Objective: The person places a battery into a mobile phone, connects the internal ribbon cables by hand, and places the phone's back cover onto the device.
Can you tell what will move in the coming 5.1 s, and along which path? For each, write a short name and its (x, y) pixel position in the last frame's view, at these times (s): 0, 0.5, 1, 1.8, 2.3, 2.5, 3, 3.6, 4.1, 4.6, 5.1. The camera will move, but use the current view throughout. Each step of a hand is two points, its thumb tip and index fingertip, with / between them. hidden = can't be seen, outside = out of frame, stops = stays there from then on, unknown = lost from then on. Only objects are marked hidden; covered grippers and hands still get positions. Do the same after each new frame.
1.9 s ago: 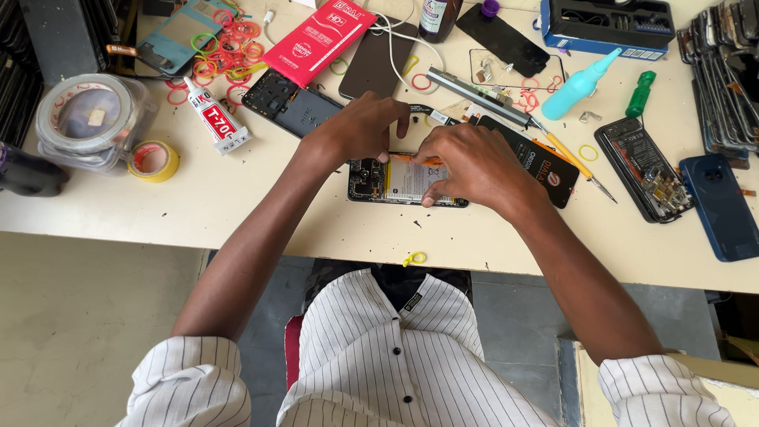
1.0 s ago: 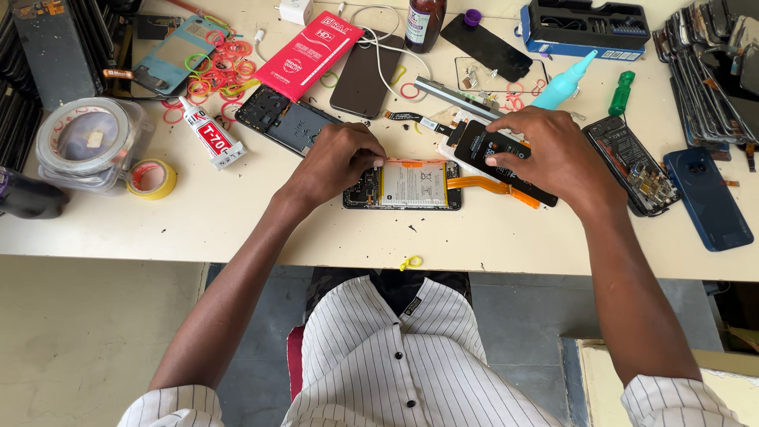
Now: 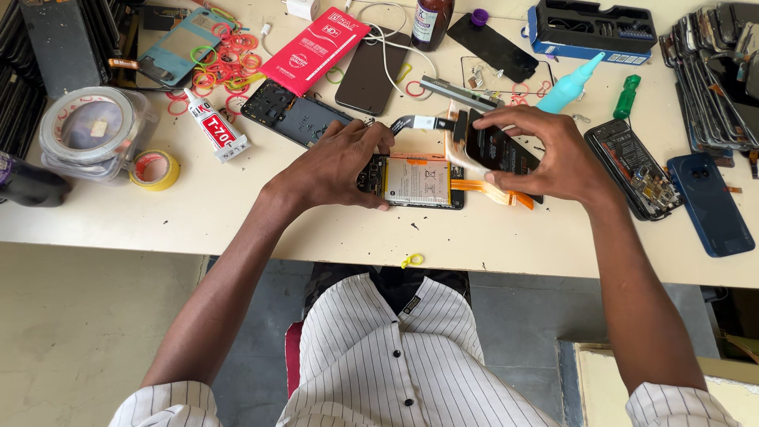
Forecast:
black Dialax replacement screen with ribbon cable: (498, 154) (513, 175) (517, 177) (519, 175) (518, 176) (515, 176) (515, 177) (515, 177) (522, 179) stops
opened black phone chassis: (406, 183) (405, 173) (396, 169) (396, 166) (396, 167) (394, 168) (390, 168) (390, 169) (394, 168) stops
left hand: (381, 216)/(387, 146) (386, 203)/(383, 146) (389, 199)/(388, 143) (384, 197)/(383, 149) (382, 195)/(382, 153) (381, 195)/(381, 152) (380, 194)/(382, 150) (381, 195)/(381, 151) (384, 196)/(384, 146) (387, 197)/(386, 144) (384, 203)/(384, 144)
right hand: (492, 183)/(481, 127) (501, 212)/(480, 163) (408, 175)/(390, 170) (412, 176)/(390, 176) (411, 176)/(390, 178) (408, 179)/(388, 173) (406, 178)/(387, 177) (402, 181)/(387, 179) (402, 185)/(392, 179) (397, 184)/(391, 178) (402, 170)/(396, 166)

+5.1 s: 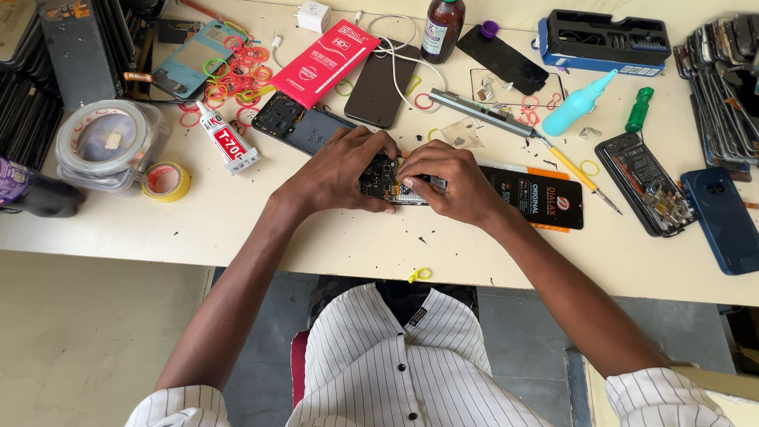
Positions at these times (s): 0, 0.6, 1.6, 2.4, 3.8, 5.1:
left hand: (388, 217)/(389, 158) (392, 184)/(393, 148) (388, 195)/(400, 153) stops
right hand: (407, 184)/(400, 180) (410, 183)/(405, 176) (414, 221)/(412, 212) stops

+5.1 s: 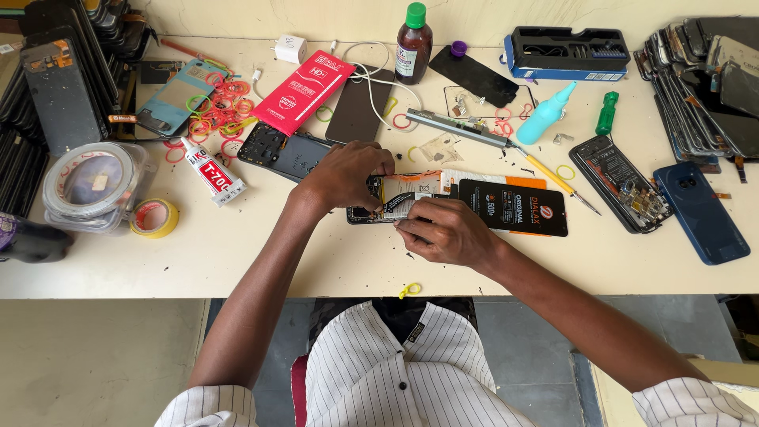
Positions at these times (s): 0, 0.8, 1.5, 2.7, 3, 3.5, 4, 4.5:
black Dialax replacement screen with ribbon cable: (511, 208) (511, 208) (511, 208) (511, 208) (511, 208) (511, 208) (511, 208) (443, 204)
left hand: (374, 214)/(386, 176) (373, 217)/(377, 158) (376, 216)/(380, 159) (373, 216)/(381, 160) (373, 216)/(381, 159) (374, 216)/(380, 161) (339, 201)/(360, 160) (411, 237)/(424, 164)
right hand: (401, 232)/(402, 227) (405, 233)/(405, 230) (403, 231)/(407, 228) (402, 232)/(404, 229) (401, 232)/(404, 229) (402, 232)/(404, 228) (356, 247)/(351, 239) (329, 278)/(336, 276)

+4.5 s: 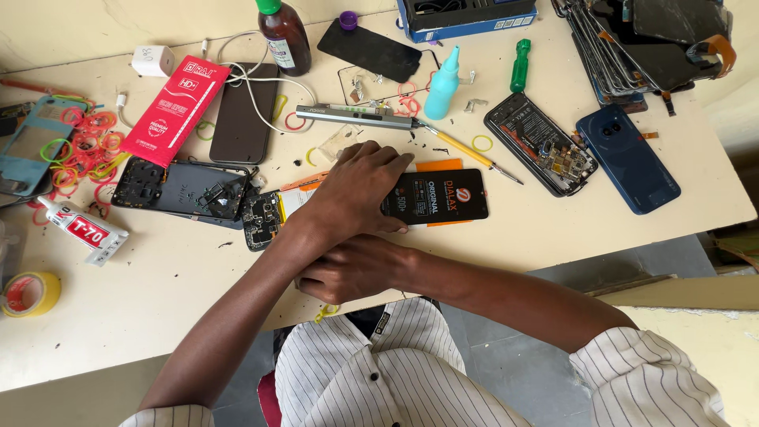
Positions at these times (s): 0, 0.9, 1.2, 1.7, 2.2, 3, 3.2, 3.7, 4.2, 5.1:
black Dialax replacement screen with ribbon cable: (429, 197) (462, 177) (503, 183) (486, 182) stops
opened black phone chassis: (291, 211) (291, 211) (291, 211) (291, 211) (291, 211) (385, 193) stops
left hand: (397, 232)/(408, 157) (424, 220)/(431, 143) (463, 222)/(477, 149) (457, 218)/(469, 150) (388, 155)/(395, 142) (350, 165)/(372, 165) (343, 163)/(361, 163) (360, 156)/(363, 148) (337, 145)/(363, 115) (347, 141)/(352, 131)
right hand: (316, 277)/(322, 275) (350, 265)/(341, 263) (382, 259)/(383, 256) (382, 253)/(379, 249) (387, 261)/(383, 252) (428, 168)/(406, 170) (427, 169)/(407, 172) (432, 157)/(409, 155) (442, 137)/(421, 130) (375, 175)/(370, 166)

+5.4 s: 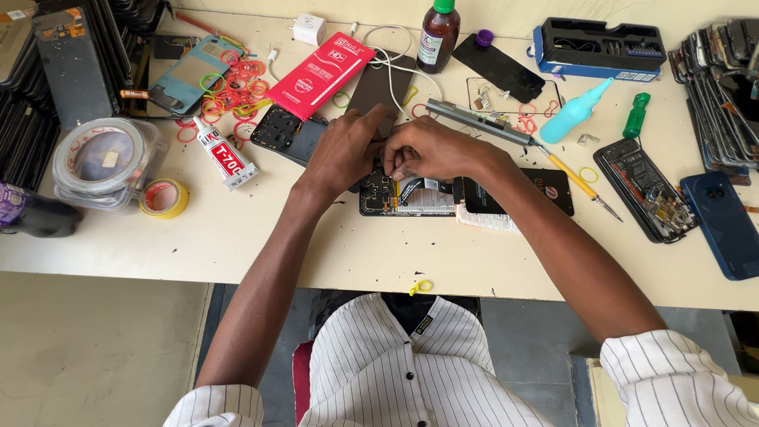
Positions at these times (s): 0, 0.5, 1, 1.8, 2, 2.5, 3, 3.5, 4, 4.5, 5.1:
left hand: (376, 150)/(388, 117) (374, 160)/(386, 128) (377, 176)/(392, 127) (375, 176)/(385, 137) (374, 175)/(383, 143) (372, 174)/(377, 158) (372, 173)/(376, 157) (373, 173)/(377, 157) (372, 174)/(376, 157) (370, 173)/(375, 157) (377, 165)/(386, 153)
right hand: (398, 181)/(394, 174) (396, 182)/(390, 175) (397, 182)/(397, 176) (392, 211)/(392, 198) (392, 211)/(391, 197) (391, 208)/(391, 196) (393, 209)/(392, 198) (392, 208)/(391, 196) (391, 207)/(390, 196) (390, 207)/(391, 196) (472, 206)/(454, 148)

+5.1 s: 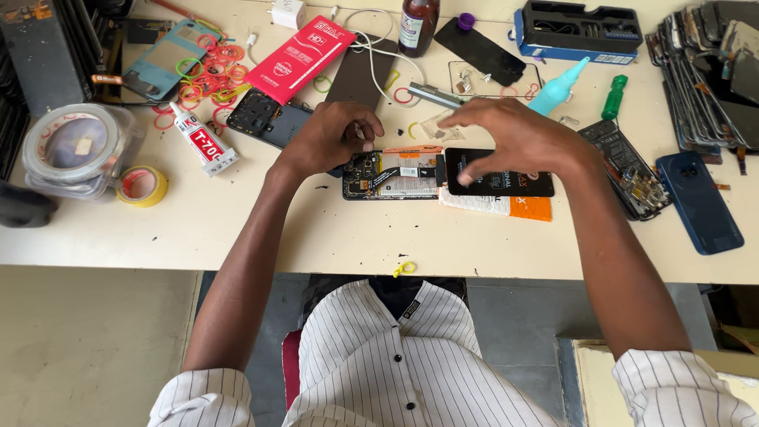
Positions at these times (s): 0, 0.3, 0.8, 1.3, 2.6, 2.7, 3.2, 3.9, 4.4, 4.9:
black Dialax replacement screen with ribbon cable: (499, 173) (498, 173) (500, 166) (375, 64) (357, 64) stops
silver phone battery with yellow edges: (408, 173) (408, 173) (408, 173) (408, 173) (412, 171) (414, 170) (419, 142) (349, 113) (281, 120) (283, 122)
left hand: (367, 146)/(377, 133) (392, 142)/(397, 132) (397, 127)/(401, 123) (360, 105)/(369, 113) (398, 156)/(392, 142) (405, 185)/(394, 143) (405, 160)/(404, 97) (307, 65)/(310, 92) (346, 71)/(338, 98) (354, 73)/(346, 93)
right hand: (463, 186)/(445, 128) (485, 223)/(463, 148) (488, 210)/(467, 138) (359, 91)/(372, 47) (410, 156)/(409, 146) (414, 148)/(415, 142) (432, 121)/(434, 118) (365, 111)/(360, 89) (333, 98)/(344, 99) (356, 94)/(356, 89)

